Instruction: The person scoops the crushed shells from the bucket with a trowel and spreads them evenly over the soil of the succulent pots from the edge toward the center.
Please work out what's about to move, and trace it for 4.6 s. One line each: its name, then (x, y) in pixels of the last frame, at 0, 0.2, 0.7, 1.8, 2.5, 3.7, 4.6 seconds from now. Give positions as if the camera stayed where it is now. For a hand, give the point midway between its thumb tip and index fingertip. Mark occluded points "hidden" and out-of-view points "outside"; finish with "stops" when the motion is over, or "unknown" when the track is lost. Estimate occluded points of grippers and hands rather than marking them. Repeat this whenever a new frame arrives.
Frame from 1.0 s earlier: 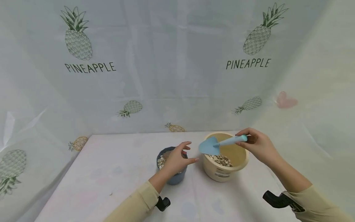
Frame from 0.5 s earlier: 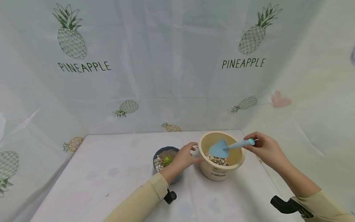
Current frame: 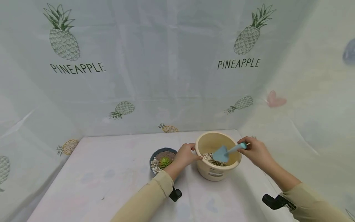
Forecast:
light blue trowel: (229, 152) (226, 152) (218, 151) (216, 156) (219, 158) (224, 155) (227, 152)
right hand: (241, 149) (236, 149) (228, 149) (227, 157) (231, 155) (242, 149) (246, 146)

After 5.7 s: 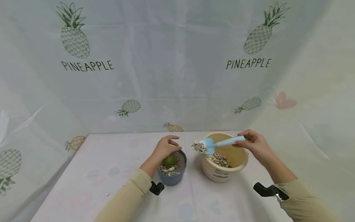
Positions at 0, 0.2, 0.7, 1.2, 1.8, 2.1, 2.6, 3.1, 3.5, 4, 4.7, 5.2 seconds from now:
light blue trowel: (217, 144) (210, 146) (197, 151) (191, 153) (191, 155) stops
left hand: (181, 144) (174, 143) (160, 149) (158, 155) (160, 161) (161, 161) (161, 164) (160, 166) (160, 167) (163, 164) (162, 165) (160, 167)
right hand: (239, 141) (232, 142) (217, 147) (210, 150) stops

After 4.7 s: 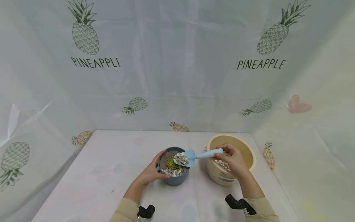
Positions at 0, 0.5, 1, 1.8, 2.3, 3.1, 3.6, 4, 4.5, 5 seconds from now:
light blue trowel: (198, 156) (197, 158) (195, 155) (180, 159) (179, 161) (177, 155) (176, 152) (177, 153) (176, 151) (177, 148)
left hand: (168, 165) (165, 167) (162, 170) stops
right hand: (218, 153) (218, 155) (215, 152) (196, 155) (194, 159) (188, 147) (186, 144) (188, 147) (187, 141) (187, 138)

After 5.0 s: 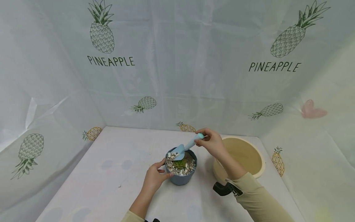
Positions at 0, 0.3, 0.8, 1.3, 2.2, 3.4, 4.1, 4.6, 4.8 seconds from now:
light blue trowel: (185, 148) (187, 147) (187, 147) (188, 146) (190, 146) (244, 147) (245, 156) (240, 158) (238, 158)
left hand: (170, 168) (170, 168) (170, 168) (169, 168) (170, 168) (212, 159) (223, 157) stops
right hand: (196, 138) (198, 137) (198, 137) (197, 137) (201, 137) (268, 150) (261, 158) (252, 160) (250, 161)

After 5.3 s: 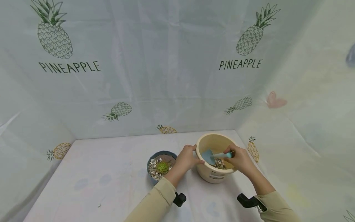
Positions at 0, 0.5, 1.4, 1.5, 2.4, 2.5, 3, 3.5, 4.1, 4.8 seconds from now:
light blue trowel: (215, 157) (215, 158) (219, 159) (219, 159) (224, 157) (224, 157) (226, 153) (226, 146) (205, 144) (186, 152)
left hand: (202, 155) (202, 155) (202, 155) (202, 156) (202, 155) (202, 156) (201, 155) (195, 148) (171, 148) (153, 164)
right hand: (227, 159) (227, 159) (231, 156) (231, 155) (242, 151) (243, 152) (248, 149) (250, 143) (226, 140) (207, 146)

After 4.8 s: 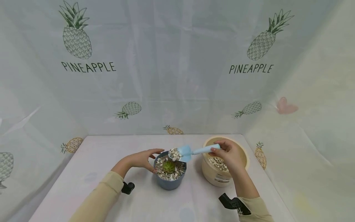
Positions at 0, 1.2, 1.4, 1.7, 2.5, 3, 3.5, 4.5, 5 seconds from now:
light blue trowel: (194, 152) (192, 156) (192, 156) (191, 156) (187, 157) (186, 159) (186, 159) (180, 158) (177, 158)
left hand: (161, 163) (161, 166) (161, 166) (161, 167) (159, 170) (158, 166) (158, 164) (160, 167) (159, 170)
right hand: (214, 148) (212, 153) (211, 153) (211, 153) (207, 155) (206, 155) (206, 155) (196, 152) (191, 152)

